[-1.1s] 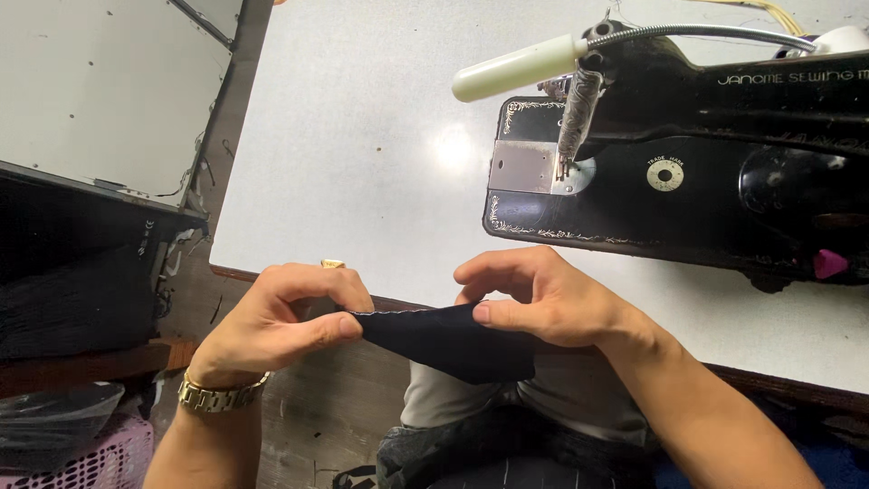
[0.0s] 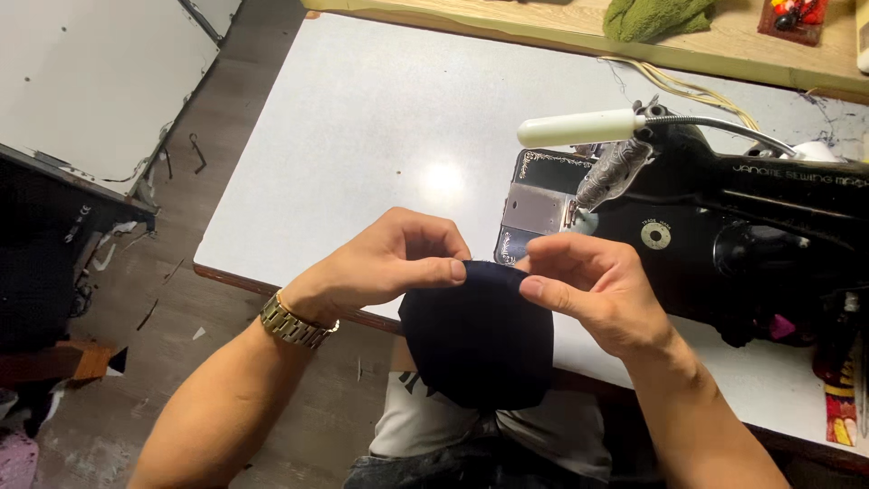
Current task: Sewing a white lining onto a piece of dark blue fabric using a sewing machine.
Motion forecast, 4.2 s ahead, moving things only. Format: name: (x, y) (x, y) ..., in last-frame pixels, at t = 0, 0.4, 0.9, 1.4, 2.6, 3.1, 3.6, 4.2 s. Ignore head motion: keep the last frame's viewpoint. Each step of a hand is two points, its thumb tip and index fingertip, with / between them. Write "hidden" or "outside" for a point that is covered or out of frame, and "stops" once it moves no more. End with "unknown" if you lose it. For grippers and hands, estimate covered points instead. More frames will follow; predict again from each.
dark blue fabric sleeve with white lining: (478, 333) (475, 332) (480, 344) (515, 363) (483, 327) (688, 439) (498, 253) (433, 250)
left hand: (472, 272)/(466, 280) (445, 285)/(442, 288) (457, 300)/(454, 305) (469, 345)/(475, 346) (455, 295)/(457, 295) (489, 429)/(522, 382) (258, 241)/(265, 236) (430, 264)/(436, 237)
right hand: (522, 290)/(521, 260) (538, 279)/(537, 258) (545, 300)/(539, 269) (605, 322)/(610, 282) (528, 294)/(514, 263) unknown

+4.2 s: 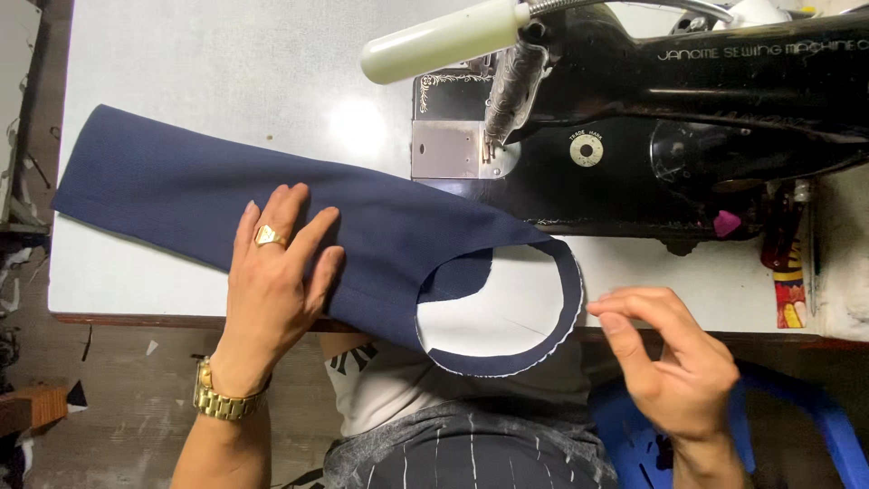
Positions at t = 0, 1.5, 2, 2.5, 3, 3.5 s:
dark blue fabric sleeve with white lining: (333, 231) (328, 244) (434, 473) (417, 417) (429, 401) (420, 422)
left hand: (334, 247)/(332, 214) (379, 306)/(379, 295) outside/(382, 428) (333, 422)/(312, 422) (352, 370)/(357, 381) (359, 377)/(351, 404)
right hand: (605, 312)/(597, 306) (546, 313)/(499, 308) outside/(535, 473) (450, 364)/(419, 343) (418, 345)/(381, 329) (394, 360)/(360, 361)

